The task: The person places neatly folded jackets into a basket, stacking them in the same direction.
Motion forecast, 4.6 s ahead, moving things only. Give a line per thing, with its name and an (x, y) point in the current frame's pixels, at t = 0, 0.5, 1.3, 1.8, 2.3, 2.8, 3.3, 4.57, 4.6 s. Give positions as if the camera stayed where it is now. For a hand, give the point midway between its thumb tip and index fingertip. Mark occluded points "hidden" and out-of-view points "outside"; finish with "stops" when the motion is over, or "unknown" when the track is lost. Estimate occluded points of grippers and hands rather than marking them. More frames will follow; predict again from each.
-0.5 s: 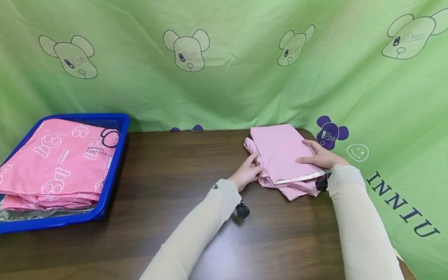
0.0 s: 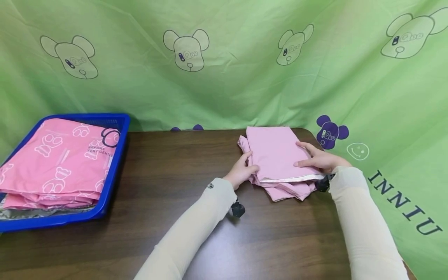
folded light pink jacket: (279, 159) (271, 160) (257, 162) (248, 162) (238, 162) (229, 157) (220, 149) (202, 131) (201, 131)
left hand: (268, 159) (259, 157) (247, 160) (237, 162) (227, 162) (217, 159) (207, 153) (185, 138) (184, 137)
right hand: (308, 153) (303, 157) (289, 158) (281, 158) (271, 158) (262, 157) (256, 155) (241, 144) (240, 143)

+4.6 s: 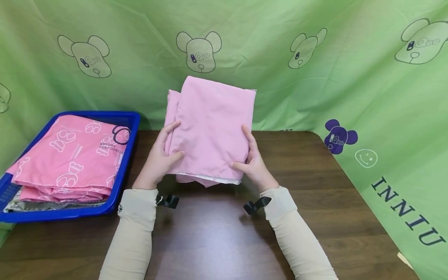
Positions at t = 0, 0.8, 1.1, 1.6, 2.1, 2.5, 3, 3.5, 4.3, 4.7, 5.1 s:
folded light pink jacket: (211, 131) (188, 127) (174, 131) (152, 135) (128, 130) (111, 131) (95, 137) (79, 144) (80, 151) (82, 153) (83, 153)
left hand: (194, 137) (170, 131) (156, 132) (131, 130) (107, 123) (85, 123) (70, 124) (54, 129) (57, 143) (67, 156) unknown
right hand: (249, 145) (230, 138) (220, 138) (200, 143) (185, 137) (169, 140) (152, 144) (136, 153) (121, 166) (117, 172) (115, 174)

